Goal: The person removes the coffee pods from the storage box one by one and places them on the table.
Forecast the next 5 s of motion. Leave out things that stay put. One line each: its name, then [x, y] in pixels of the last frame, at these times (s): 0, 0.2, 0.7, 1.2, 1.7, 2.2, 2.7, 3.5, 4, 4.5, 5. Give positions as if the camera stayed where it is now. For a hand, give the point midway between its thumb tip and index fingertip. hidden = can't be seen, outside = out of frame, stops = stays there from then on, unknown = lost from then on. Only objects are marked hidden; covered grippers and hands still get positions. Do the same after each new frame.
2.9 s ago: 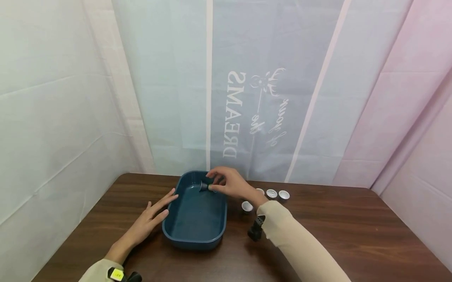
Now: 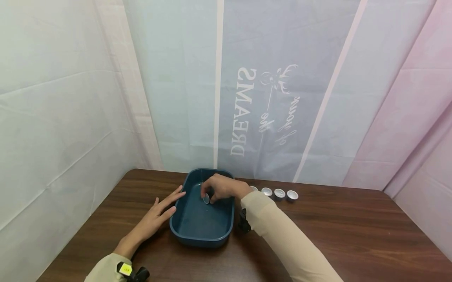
black coffee pod: [208, 197] [208, 197] [206, 196] [211, 188] [230, 182] [251, 184] [272, 190] [286, 202] [283, 209] stops
right hand: [209, 203] [209, 204] [208, 201] [213, 193] [233, 186] [254, 189] [276, 194] [290, 206] [287, 215] stops

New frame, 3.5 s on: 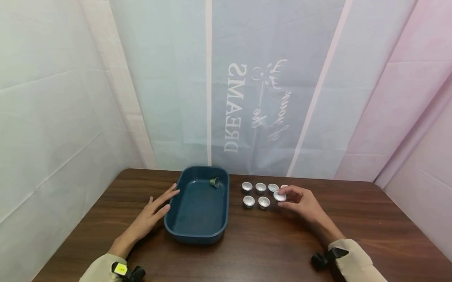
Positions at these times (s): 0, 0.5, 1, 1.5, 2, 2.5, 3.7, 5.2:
right hand: [283, 201] [281, 209] [281, 209] [282, 208] [284, 206] [286, 195] [228, 184] [213, 183]

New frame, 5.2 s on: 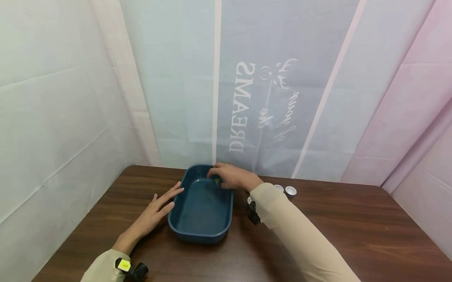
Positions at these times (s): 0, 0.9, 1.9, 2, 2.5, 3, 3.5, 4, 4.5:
green coffee pod: [219, 183] [211, 188] [210, 188] [210, 187] [213, 178] [230, 170] [255, 169] [278, 177] [295, 190]
right hand: [217, 183] [212, 188] [211, 193] [212, 191] [215, 181] [233, 174] [258, 173] [282, 182] [299, 194]

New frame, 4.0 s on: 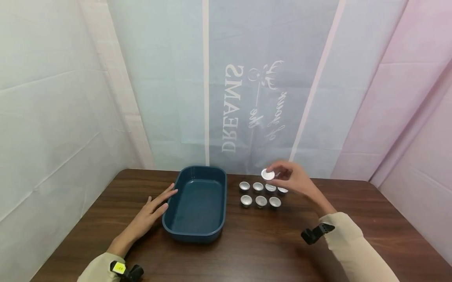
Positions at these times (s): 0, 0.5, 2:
green coffee pod: [268, 175] [285, 187] [289, 204]
right hand: [272, 179] [289, 190] [293, 208]

